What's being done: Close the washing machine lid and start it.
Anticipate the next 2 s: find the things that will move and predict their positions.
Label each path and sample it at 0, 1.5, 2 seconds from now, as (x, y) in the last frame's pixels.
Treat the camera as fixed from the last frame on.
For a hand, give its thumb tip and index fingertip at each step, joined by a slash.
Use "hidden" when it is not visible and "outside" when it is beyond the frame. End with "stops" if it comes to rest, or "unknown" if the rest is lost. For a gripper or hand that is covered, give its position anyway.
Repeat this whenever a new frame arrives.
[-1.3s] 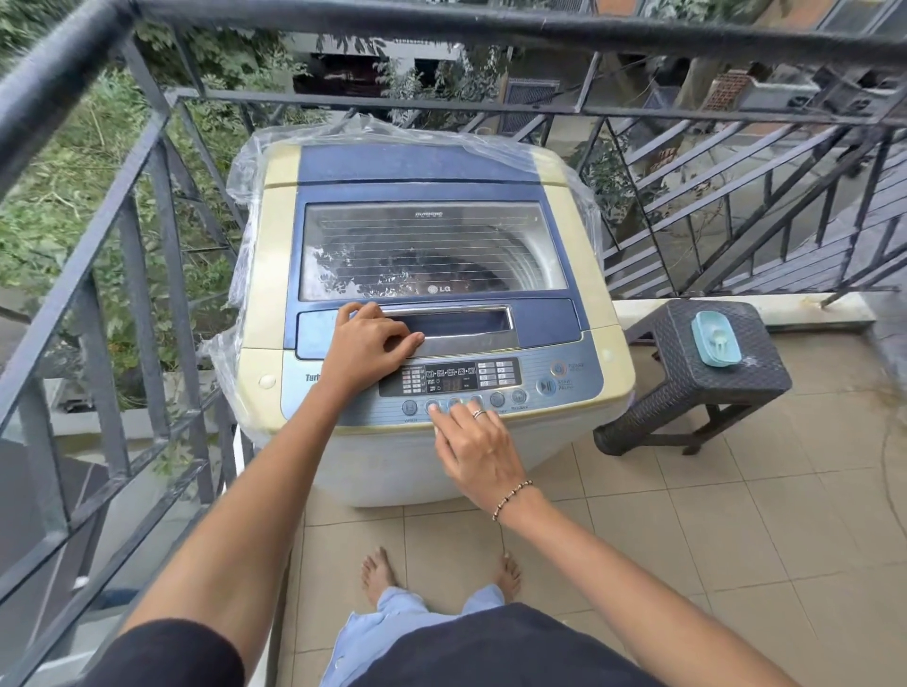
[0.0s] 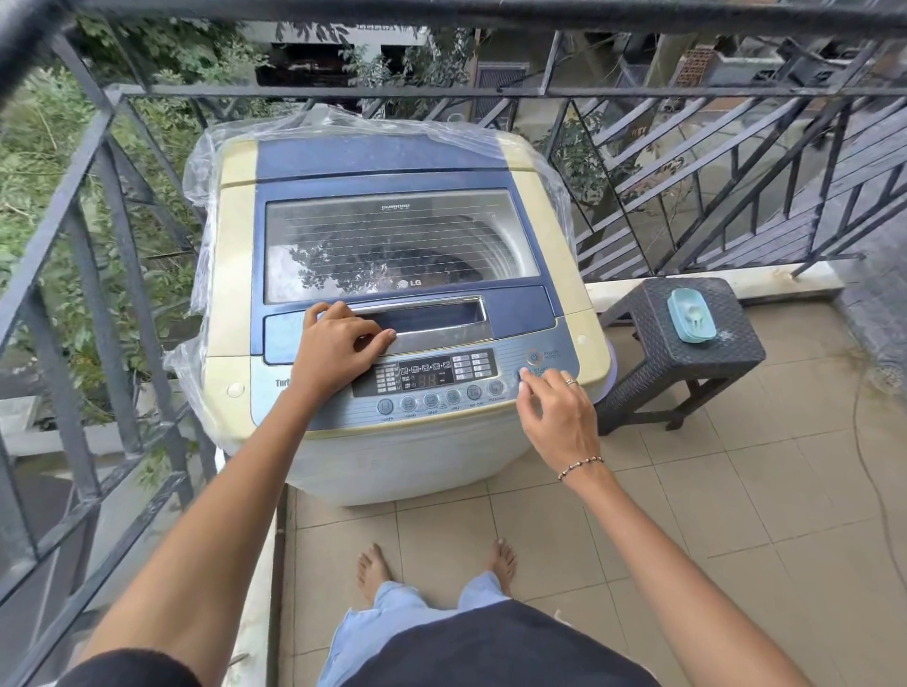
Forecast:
right hand: (528, 387)/(528, 374) (519, 382)/(523, 386) (488, 364)/(502, 373)

